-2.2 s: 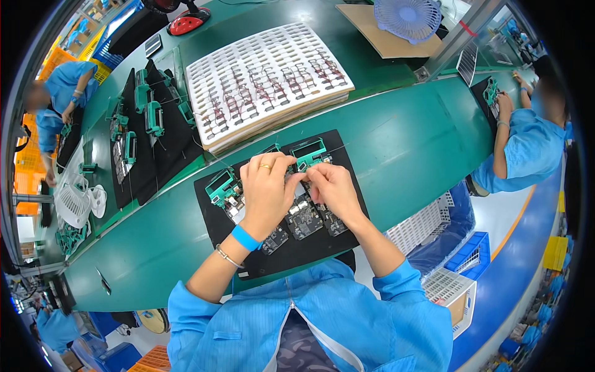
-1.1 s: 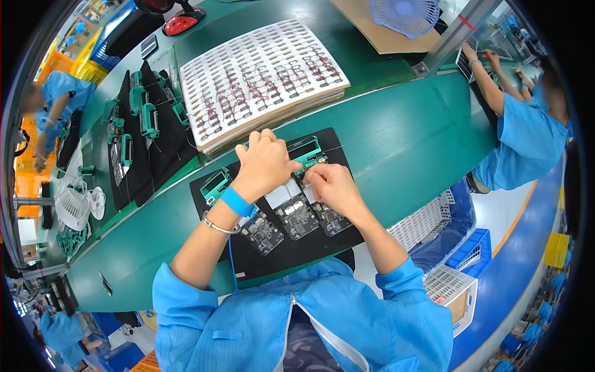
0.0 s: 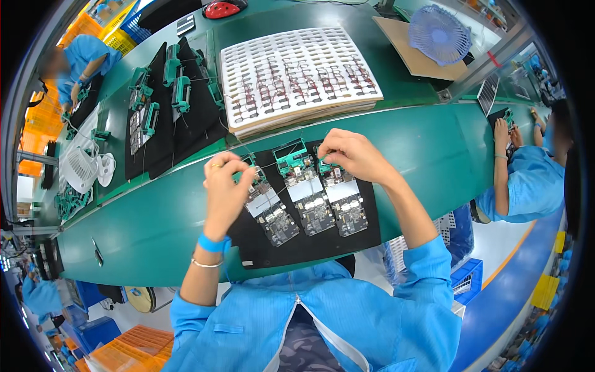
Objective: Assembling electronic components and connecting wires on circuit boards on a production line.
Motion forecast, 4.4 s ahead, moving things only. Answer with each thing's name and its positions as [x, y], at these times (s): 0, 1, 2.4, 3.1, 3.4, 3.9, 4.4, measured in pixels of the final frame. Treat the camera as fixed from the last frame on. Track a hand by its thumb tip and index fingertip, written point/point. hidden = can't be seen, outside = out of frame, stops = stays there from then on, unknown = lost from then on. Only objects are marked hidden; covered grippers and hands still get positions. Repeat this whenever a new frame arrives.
black foam mat: [149, 121] [149, 121] [149, 121] [157, 130] [158, 125] [172, 163] [285, 272]
black foam mat: [193, 108] [193, 108] [193, 108] [206, 101] [202, 97] [200, 103] [280, 191]
circuit board with green housing: [142, 130] [142, 130] [142, 130] [148, 134] [141, 123] [174, 132] [332, 256]
circuit board with green housing: hidden [135, 118] [135, 118] [136, 121] [130, 117] [140, 136] [295, 268]
circuit board with green housing: hidden [134, 94] [134, 94] [128, 104] [122, 109] [101, 134] [231, 282]
left hand: [252, 172]/[247, 175] [259, 193]/[253, 192] [144, 161]/[137, 149] [130, 144]/[138, 148] [110, 147]/[130, 131] [121, 164]/[142, 147] [196, 268]/[219, 262]
right hand: [327, 158]/[327, 157] [272, 174]/[271, 179] [434, 223]/[433, 233] [183, 141]/[191, 142] [187, 123]/[189, 125] [248, 112]/[233, 118] [373, 210]/[363, 212]

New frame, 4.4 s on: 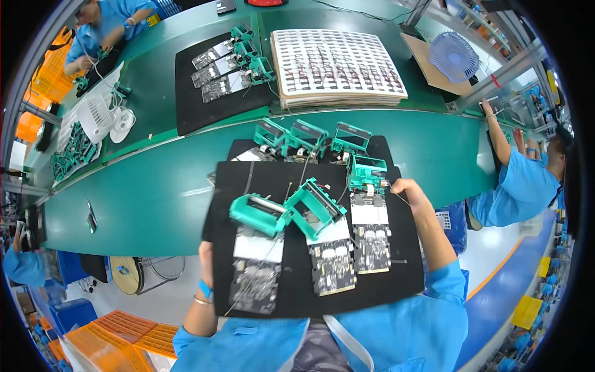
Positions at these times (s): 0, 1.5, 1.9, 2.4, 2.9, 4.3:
black foam mat: [314, 240] [316, 216] stops
circuit board with green housing: [370, 214] [363, 181] stops
circuit board with green housing: [325, 234] [325, 225] [321, 216] [328, 223] stops
circuit board with green housing: [258, 249] [280, 238] [282, 237] [282, 209] [273, 220] [270, 219]
circuit board with green housing: [305, 144] [317, 135] stops
left hand: [212, 237]/[239, 231] [270, 125]/[262, 123] [273, 238]/[277, 213] [269, 175]/[269, 179] [269, 183]/[268, 168] [245, 172]/[249, 149]
right hand: [392, 187]/[383, 189] [345, 130]/[332, 111] [318, 238]/[309, 215] [327, 186]/[327, 186] [297, 79]/[284, 74] [258, 196]/[277, 205]

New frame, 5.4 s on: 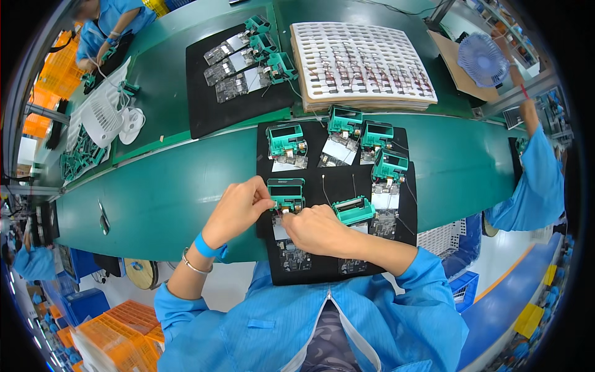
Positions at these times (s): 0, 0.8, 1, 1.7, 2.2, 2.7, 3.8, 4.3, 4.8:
circuit board with green housing: [353, 228] [353, 228] [353, 228] [353, 228] [353, 228] [353, 228] [349, 228] [347, 211] [344, 208]
left hand: [269, 202]/[262, 199] [259, 173]/[264, 183] [316, 155]/[327, 180] [276, 146]/[272, 148] [271, 148]/[265, 147] [272, 149]/[259, 137] [335, 224]/[333, 219] [334, 184]/[330, 180] [334, 175]/[330, 173]
right hand: [288, 226]/[295, 225] [310, 72]/[315, 72] [336, 160]/[340, 157] [290, 153]/[294, 154] [284, 155]/[290, 156] [321, 63]/[327, 67] [352, 235]/[355, 231] [346, 206]/[349, 202] [344, 199]/[344, 198]

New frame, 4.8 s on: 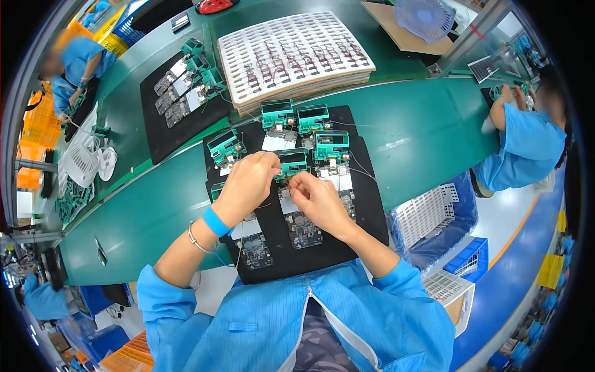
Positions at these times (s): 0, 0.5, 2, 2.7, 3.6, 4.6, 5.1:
left hand: [276, 169]/[273, 168] [294, 168]/[292, 157] [272, 178]/[264, 176] [208, 207]/[203, 208] [275, 177]/[269, 176] stops
right hand: [294, 191]/[296, 189] [330, 173]/[319, 165] [321, 152]/[319, 149] [343, 153]/[343, 154] [322, 166]/[315, 160] [291, 161]/[281, 151] [289, 177]/[285, 174]

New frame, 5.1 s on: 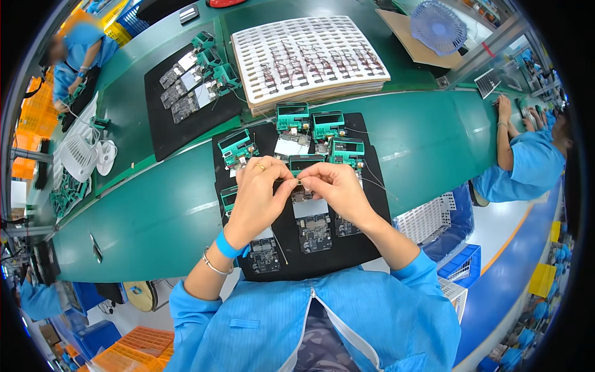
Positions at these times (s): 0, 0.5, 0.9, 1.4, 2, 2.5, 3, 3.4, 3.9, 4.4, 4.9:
black foam mat: [305, 219] [305, 219] [305, 219] [305, 219] [305, 219] [305, 219] [305, 219] [305, 219] [303, 217] [318, 234] [435, 184]
circuit board with green housing: [347, 181] [347, 181] [347, 181] [347, 181] [347, 181] [347, 181] [347, 181] [347, 181] [345, 188] [365, 198] [460, 158]
circuit board with green housing: [311, 206] [311, 206] [311, 206] [311, 206] [311, 206] [311, 206] [311, 206] [311, 206] [309, 205] [328, 215] [446, 165]
circuit board with green housing: [255, 231] [255, 231] [255, 231] [255, 231] [255, 231] [255, 231] [255, 231] [255, 231] [250, 228] [264, 241] [419, 178]
left hand: [292, 184]/[287, 180] [288, 180]/[279, 181] [287, 180]/[276, 180] [236, 176]/[229, 178] [226, 215]/[221, 218] [226, 213]/[221, 215] [236, 218]/[232, 221] [216, 226]/[211, 219] [231, 246]/[220, 236] [244, 268]/[235, 251] [405, 198]/[396, 188]
right hand: [303, 181]/[299, 177] [306, 197]/[303, 190] [313, 201]/[299, 183] [347, 176]/[340, 160] [329, 185]/[318, 172] [316, 188]/[303, 177] [264, 214]/[250, 197] [385, 192]/[382, 194] [381, 212]/[379, 212] [403, 220]/[400, 220] [480, 200]/[478, 197]

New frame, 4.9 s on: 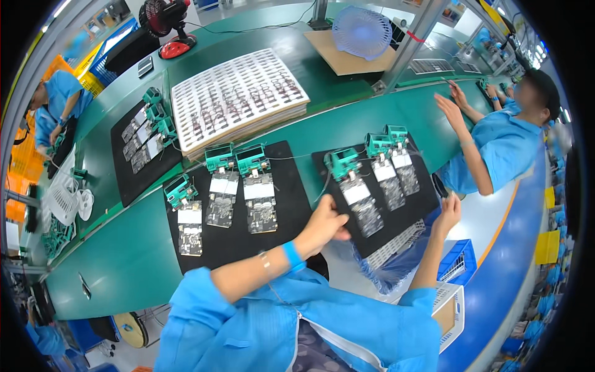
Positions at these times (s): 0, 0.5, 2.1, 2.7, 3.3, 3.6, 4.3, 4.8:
black foam mat: [377, 193] [403, 146] hidden hidden hidden hidden hidden hidden
circuit board with green housing: [402, 160] [418, 117] hidden hidden hidden hidden hidden hidden
circuit board with green housing: [384, 171] [407, 125] hidden hidden hidden hidden hidden hidden
circuit board with green housing: [354, 191] [387, 138] hidden hidden hidden hidden hidden hidden
tiny speaker with wires: hidden hidden [186, 155] [180, 210] [180, 212] [178, 215] hidden hidden
left hand: [349, 213]/[340, 205] [266, 192]/[266, 173] [191, 251]/[178, 233] [175, 212]/[175, 216] [177, 222]/[174, 220] [175, 219]/[173, 217] [208, 187]/[203, 188] [214, 186]/[206, 184]
right hand: [449, 196]/[446, 194] [387, 231]/[385, 234] [196, 153]/[202, 163] [186, 215]/[190, 225] [193, 224]/[198, 228] [194, 225]/[191, 219] [223, 202]/[227, 207] [231, 204]/[228, 201]

